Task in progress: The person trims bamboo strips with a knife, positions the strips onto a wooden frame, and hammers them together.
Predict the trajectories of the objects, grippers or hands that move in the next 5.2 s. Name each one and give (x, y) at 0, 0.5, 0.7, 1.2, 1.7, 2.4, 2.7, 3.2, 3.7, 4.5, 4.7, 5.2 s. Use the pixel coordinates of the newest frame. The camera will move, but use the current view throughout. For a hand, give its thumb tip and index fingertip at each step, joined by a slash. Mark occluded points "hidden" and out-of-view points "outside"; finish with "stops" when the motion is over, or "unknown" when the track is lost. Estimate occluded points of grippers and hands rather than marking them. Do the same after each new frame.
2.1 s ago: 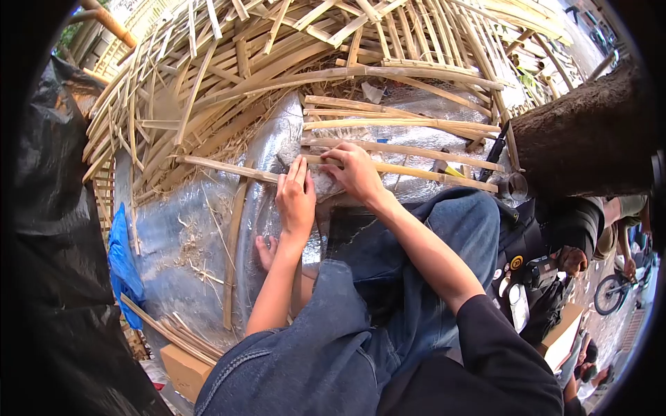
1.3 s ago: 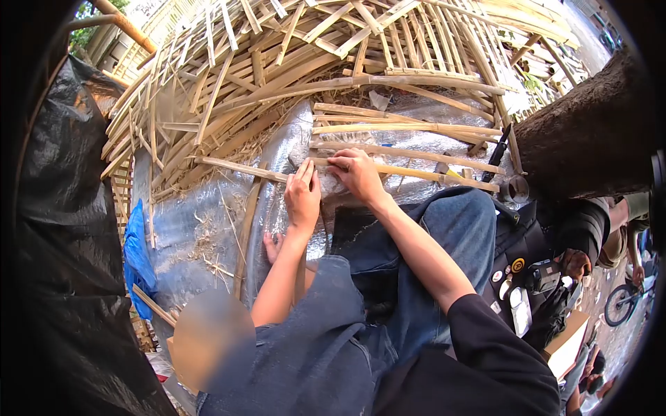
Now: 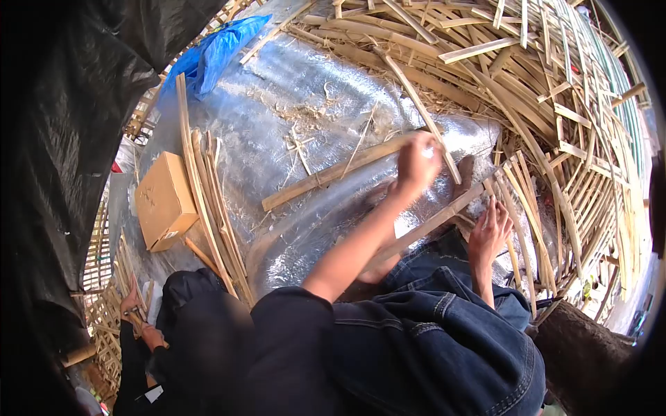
slatted bamboo frame: (512, 216) (519, 225) (524, 230) (523, 231) (521, 224) (523, 233) (524, 231) (522, 233) stops
small nail: hidden hidden hidden hidden (366, 122) (469, 166) (489, 177) (497, 182) (490, 182) (490, 181) (494, 186) (488, 180)
left hand: (438, 145)/(437, 140) (367, 127)/(363, 126) (364, 123)/(360, 121) (365, 127)/(361, 122) (366, 123)/(362, 118) (466, 166)/(467, 160) (487, 178)/(488, 173) (495, 182)/(499, 169) (491, 183)/(490, 157) (489, 180)/(489, 173) (494, 184)/(494, 176) (487, 180)/(487, 174)

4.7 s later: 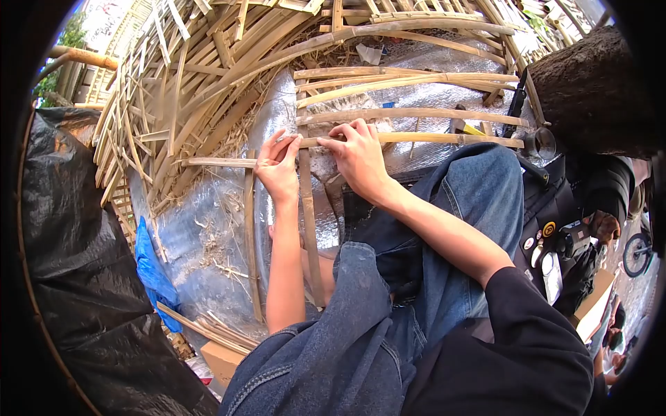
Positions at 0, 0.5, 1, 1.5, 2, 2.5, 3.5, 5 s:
yellow-handled claw hammer: (473, 131) (473, 131) (473, 131) (473, 131) (473, 131) (487, 139) (582, 147) (358, 123)
slatted bamboo frame: (380, 114) (383, 113) (384, 113) (386, 113) (393, 114) (404, 111) (371, 115) (358, 120)
right hand: (338, 150)/(323, 141) (336, 151)/(323, 141) (335, 151)/(322, 142) (334, 152)/(322, 142) (502, 170)/(499, 157) (516, 171)/(522, 154) (617, 207)/(622, 207) (346, 174)/(357, 168)

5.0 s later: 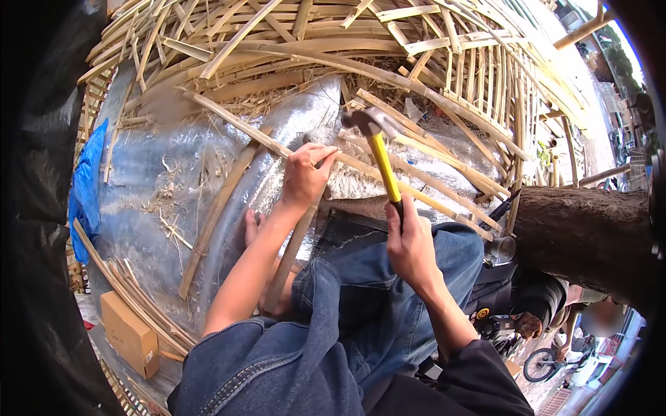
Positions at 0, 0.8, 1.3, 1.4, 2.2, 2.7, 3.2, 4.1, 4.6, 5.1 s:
yellow-handled claw hammer: (383, 164) (375, 168) (364, 173) (366, 171) (368, 172) (370, 168) (368, 172) (370, 166) (375, 164) (377, 167)
left hand: (333, 154)/(334, 148) (334, 154)/(334, 147) (335, 158)/(312, 155) (334, 157)/(311, 157) (336, 154)/(333, 152) (334, 156)/(331, 152) (335, 155)/(330, 154) (337, 157)/(333, 153) (335, 156)/(333, 150) (336, 162)/(330, 145)
right hand: (387, 208)/(396, 208) (384, 212)/(391, 212) (376, 214)/(384, 213) (377, 213)/(385, 212) (379, 212)/(386, 212) (385, 209)/(393, 208) stops

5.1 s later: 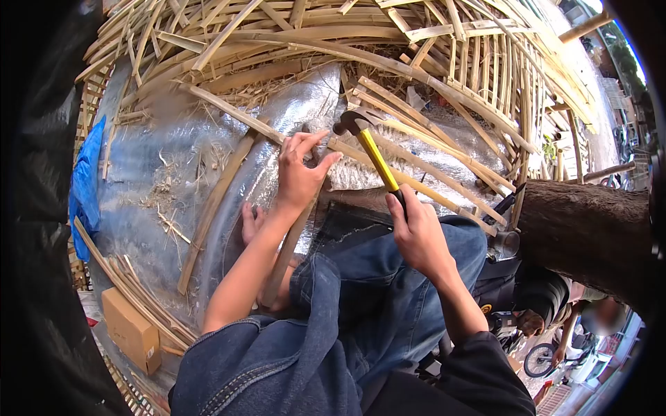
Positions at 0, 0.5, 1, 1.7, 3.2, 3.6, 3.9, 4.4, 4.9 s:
yellow-handled claw hammer: (378, 158) (371, 158) (382, 151) (382, 144) (379, 154) (384, 153) (368, 176) (355, 175) (362, 178)
left hand: (334, 153)/(328, 136) (338, 148)/(333, 140) (339, 147)/(314, 135) (334, 170)/(321, 193) (333, 168)/(319, 191) (333, 169)/(320, 192) (324, 167)/(323, 190) (322, 174)/(317, 204) (322, 174)/(316, 204)
right hand: (390, 199)/(399, 202) (388, 197)/(399, 197) (393, 197)/(403, 199) (399, 183)/(409, 185) (390, 193)/(398, 194) (394, 196)/(401, 197) (384, 210)/(393, 205) (381, 202)/(392, 196) (390, 208)/(399, 199)

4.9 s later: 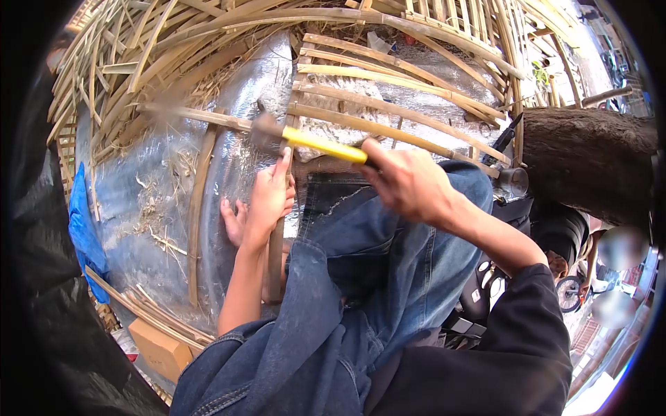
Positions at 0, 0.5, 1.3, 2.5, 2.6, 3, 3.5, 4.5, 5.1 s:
yellow-handled claw hammer: (323, 145) (334, 113) (340, 97) (338, 91) (332, 115) (384, 92) (394, 81) (350, 78) (347, 93)
slatted bamboo frame: (369, 104) (367, 104) (369, 103) (371, 101) (371, 99) (368, 98) (378, 81) (378, 89) (378, 109)
left hand: (284, 151)/(288, 183) (286, 147)/(292, 181) (286, 146)/(291, 180) (287, 142)/(291, 178) (288, 141)/(291, 178) (285, 142)/(292, 174) (281, 158)/(311, 155) (279, 106)/(306, 100) (296, 165)/(299, 154)
right hand: (363, 171)/(372, 157) (356, 142)/(366, 137) (356, 138)/(364, 143) (351, 140)/(357, 146) (350, 147)/(362, 153) (394, 134)/(395, 163) (362, 135)/(365, 150) (291, 140)/(321, 139) (324, 141)/(339, 151)

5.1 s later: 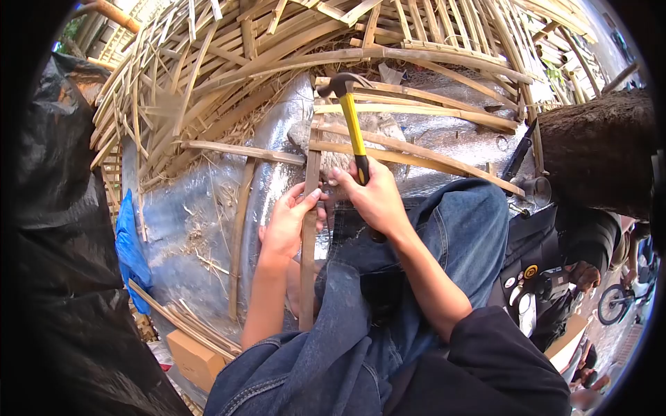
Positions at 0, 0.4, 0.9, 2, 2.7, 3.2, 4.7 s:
yellow-handled claw hammer: (353, 129) (438, 119) (470, 121) (453, 121) (428, 123) (440, 125) (389, 107)
slatted bamboo frame: (383, 139) (392, 119) (402, 119) (394, 125) (379, 135) (389, 136) (380, 140)
left hand: (317, 194)/(321, 184) (308, 186)/(313, 173) (318, 200)/(324, 185) (316, 190)/(321, 178) (311, 196)/(313, 203) (301, 188)/(314, 207) (288, 205)/(305, 221)
right hand: (336, 172)/(352, 180) (403, 158)/(418, 170) (430, 152)/(444, 169) (416, 157)/(430, 174) (399, 159)/(412, 171) (411, 158)/(423, 172) (400, 145)/(409, 136)

